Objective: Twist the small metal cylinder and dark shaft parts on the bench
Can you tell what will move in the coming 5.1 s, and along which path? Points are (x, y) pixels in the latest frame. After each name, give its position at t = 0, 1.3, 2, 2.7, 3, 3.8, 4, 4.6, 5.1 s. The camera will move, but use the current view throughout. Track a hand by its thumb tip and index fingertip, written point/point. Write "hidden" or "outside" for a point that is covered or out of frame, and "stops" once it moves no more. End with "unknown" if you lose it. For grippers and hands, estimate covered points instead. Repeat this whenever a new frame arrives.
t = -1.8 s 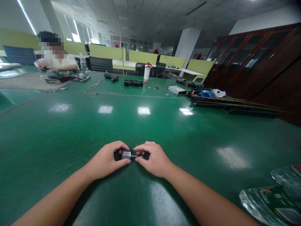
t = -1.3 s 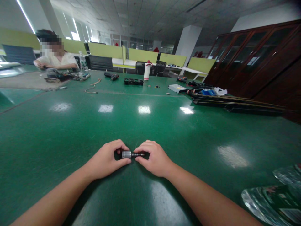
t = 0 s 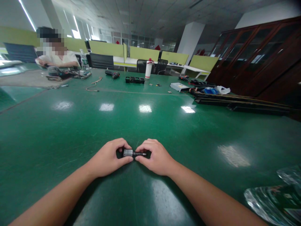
small dark coil spring: (138, 154) (140, 152) (144, 151) (149, 148) (144, 151) (138, 153) stops
right hand: (137, 158)/(136, 155) (140, 155)/(140, 154) (143, 154)/(141, 152) (147, 150)/(145, 149) (142, 153)/(141, 151) (138, 157)/(135, 153) stops

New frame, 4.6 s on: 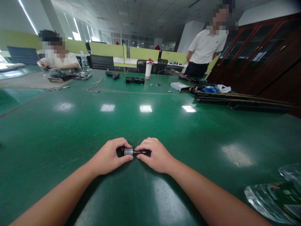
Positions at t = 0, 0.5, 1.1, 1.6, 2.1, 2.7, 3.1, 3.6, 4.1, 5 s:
small dark coil spring: (139, 153) (139, 153) (139, 153) (139, 153) (139, 153) (140, 152) (143, 151) (145, 150) (147, 148) (139, 153)
right hand: (138, 156)/(135, 153) (138, 157)/(136, 153) (138, 158)/(136, 154) (139, 157)/(138, 154) (140, 156)/(138, 154) (141, 156)/(140, 153) (142, 154)/(141, 152) (143, 153)/(142, 152) (146, 150)/(144, 149) (139, 157)/(135, 153)

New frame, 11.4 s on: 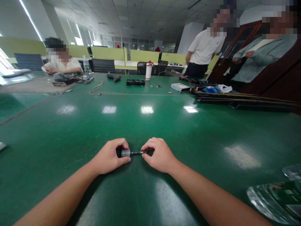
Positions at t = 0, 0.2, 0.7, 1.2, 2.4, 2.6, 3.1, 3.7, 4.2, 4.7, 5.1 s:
small dark coil spring: (145, 151) (138, 155) (141, 154) (140, 154) (140, 154) (140, 154) (140, 154) (141, 154) (142, 154) (144, 153) (146, 153)
left hand: (129, 158)/(127, 153) (131, 159)/(129, 153) (133, 161)/(133, 153) (134, 159)/(132, 153) (133, 160)/(131, 154) (133, 160)/(131, 154) (133, 159)/(131, 154) (133, 159)/(130, 154) stops
right hand: (144, 155)/(141, 153) (142, 156)/(135, 148) (139, 159)/(135, 154) (139, 158)/(136, 154) (138, 159)/(137, 156) (138, 158)/(138, 156) (139, 158)/(137, 156) (140, 158)/(138, 156) (141, 157)/(140, 155) (143, 156)/(142, 154) (144, 155)/(143, 154)

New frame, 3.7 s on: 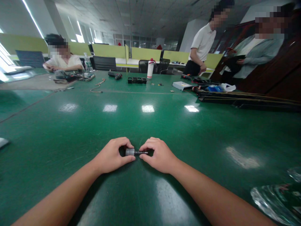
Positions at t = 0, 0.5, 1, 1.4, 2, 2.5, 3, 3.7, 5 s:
small dark coil spring: (142, 153) (143, 152) (146, 151) (147, 151) (150, 148) (139, 151) (142, 152) stops
right hand: (141, 156)/(140, 154) (142, 156)/(141, 154) (145, 154)/(143, 153) (146, 154)/(145, 152) (150, 151)/(148, 150) (145, 157)/(137, 147) (141, 157)/(137, 152) (140, 157)/(136, 152) (141, 157)/(139, 154)

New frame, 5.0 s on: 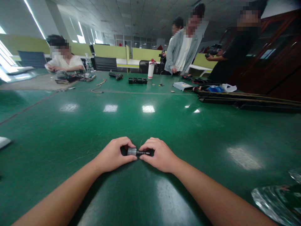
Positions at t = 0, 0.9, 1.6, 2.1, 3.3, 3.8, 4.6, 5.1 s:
right hand: (141, 157)/(139, 154) (142, 157)/(142, 154) (144, 156)/(143, 153) (145, 156)/(144, 154) (146, 156)/(138, 146) (142, 157)/(139, 153) stops

